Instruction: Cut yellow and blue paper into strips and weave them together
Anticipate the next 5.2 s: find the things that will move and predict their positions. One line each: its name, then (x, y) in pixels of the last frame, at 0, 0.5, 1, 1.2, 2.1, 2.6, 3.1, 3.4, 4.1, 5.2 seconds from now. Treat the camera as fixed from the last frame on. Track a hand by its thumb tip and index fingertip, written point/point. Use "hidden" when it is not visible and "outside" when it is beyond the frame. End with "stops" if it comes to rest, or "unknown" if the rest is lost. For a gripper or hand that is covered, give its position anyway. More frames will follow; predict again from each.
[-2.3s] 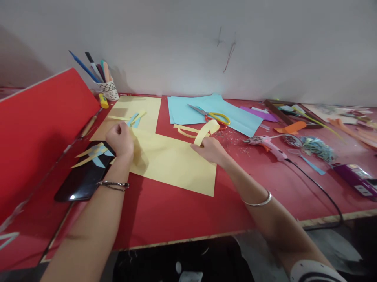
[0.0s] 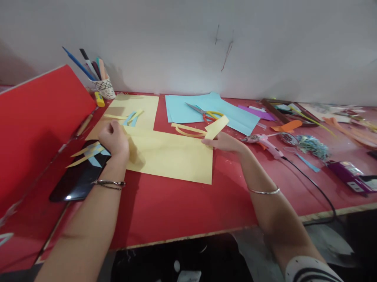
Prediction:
yellow paper sheet: (170, 156) (170, 156) (170, 149) (172, 157) (160, 204) (183, 174) (186, 113) (172, 108) (167, 114) (167, 114)
long yellow paper strip: (217, 126) (224, 127) (233, 121) (242, 115) (189, 162) (188, 177) stops
left hand: (113, 123)/(115, 131) (113, 122)/(116, 131) (112, 123)/(115, 131) (113, 122)/(117, 130) (128, 118)/(135, 127) (129, 122)/(132, 134) (123, 123)/(134, 128) (129, 126)/(136, 129) (133, 124)/(139, 129) (154, 179)/(165, 176)
right hand: (202, 140)/(206, 145) (209, 140)/(213, 145) (219, 125)/(223, 131) (229, 118)/(230, 125) (209, 188)/(223, 189) (203, 171)/(209, 177) (205, 127)/(203, 130) (184, 126)/(184, 122) (195, 157)/(184, 153) (214, 172)/(213, 175)

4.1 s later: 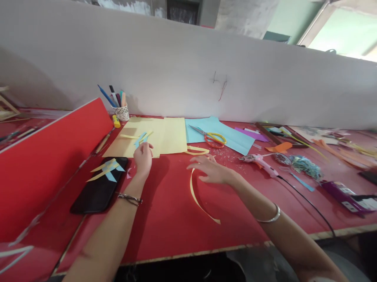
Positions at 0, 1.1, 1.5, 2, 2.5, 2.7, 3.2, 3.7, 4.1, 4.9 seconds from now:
long yellow paper strip: (193, 193) (192, 192) (194, 190) (201, 190) (196, 190) (196, 190) (194, 189) (193, 188) (194, 188) (197, 188)
left hand: (147, 145)/(152, 149) (163, 194)/(171, 192) (159, 196)/(167, 197) (163, 198)/(172, 197) (169, 196)/(165, 202) (170, 195)/(164, 202) (169, 194)/(160, 202) (166, 193)/(158, 202) (163, 192)/(155, 200) (180, 224)/(172, 199)
right hand: (199, 174)/(189, 170) (216, 188)/(215, 192) (217, 189)/(213, 185) (187, 197)/(187, 201) (188, 193)/(189, 197) (186, 191)/(189, 196) (186, 189)/(190, 193) stops

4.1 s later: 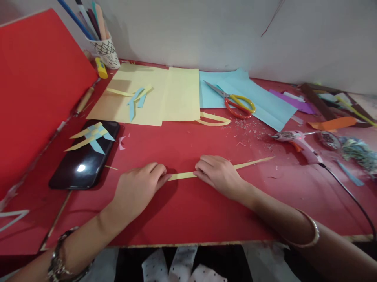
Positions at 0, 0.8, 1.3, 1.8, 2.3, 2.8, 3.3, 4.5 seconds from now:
long yellow paper strip: (206, 172) (210, 171) (212, 174) (195, 184) stops
left hand: (165, 172)/(156, 178) (186, 213)/(177, 181) (167, 216)/(159, 183) (192, 200)/(193, 187) (187, 185)/(180, 188) (186, 183)/(177, 187) (186, 180)/(176, 186) (145, 188)/(144, 188)
right hand: (194, 170)/(200, 174) (195, 170)/(199, 173) (212, 173)/(215, 177) (202, 187)/(202, 188) (224, 178)/(230, 186) (237, 176)/(243, 184) (236, 175)/(240, 182) (250, 172)/(253, 180)

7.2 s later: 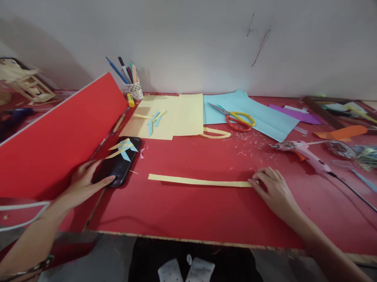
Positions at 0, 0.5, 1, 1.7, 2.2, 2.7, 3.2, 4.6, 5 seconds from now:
long yellow paper strip: (200, 183) (200, 182) (201, 182) (200, 190) (195, 191) stops
woven yellow and blue paper piece: (123, 148) (123, 148) (123, 148) (123, 148) (143, 147) (166, 146) (188, 145) (160, 129) (160, 129)
left hand: (109, 172)/(100, 161) (108, 173)/(100, 161) (101, 166)/(98, 158) (192, 197)/(198, 179) (137, 154)/(136, 148) (136, 143)/(136, 150) (179, 137)/(175, 143) unknown

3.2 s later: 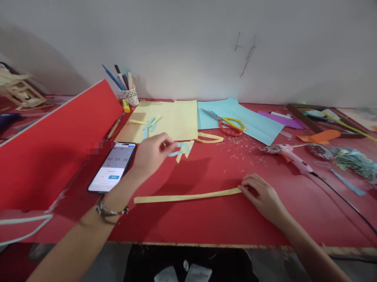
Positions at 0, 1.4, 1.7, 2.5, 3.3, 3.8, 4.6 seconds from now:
long yellow paper strip: (190, 197) (190, 196) (190, 196) (191, 195) (189, 195) (192, 192) (171, 175)
woven yellow and blue paper piece: (183, 150) (156, 134) stops
right hand: (240, 185)/(243, 192) (239, 184)/(242, 192) (239, 183)/(241, 191) (238, 182)/(241, 190) (239, 183)/(241, 190) (241, 180)/(243, 187) (216, 167)/(216, 167)

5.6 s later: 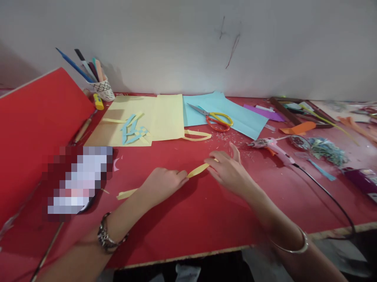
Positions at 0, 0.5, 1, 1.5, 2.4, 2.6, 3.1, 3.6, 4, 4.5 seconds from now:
long yellow paper strip: (176, 180) (195, 175) (193, 177) (188, 179) (187, 178) (187, 179) (191, 177) stops
left hand: (184, 178)/(177, 182) (185, 179)/(184, 174) (182, 183)/(180, 183) (166, 182)/(159, 190) (153, 184)/(147, 194) (144, 187)/(140, 197) (183, 206)/(185, 182) (185, 209)/(180, 184) (191, 208)/(185, 180) (187, 208)/(182, 181)
right hand: (209, 165)/(207, 169) (204, 174)/(205, 178) (197, 181)/(194, 181) (193, 178)/(194, 181) (189, 174)/(197, 179) (190, 174)/(197, 178) (188, 176)/(196, 179) (194, 176)/(202, 178) (201, 173)/(210, 176) (214, 169)/(218, 173)

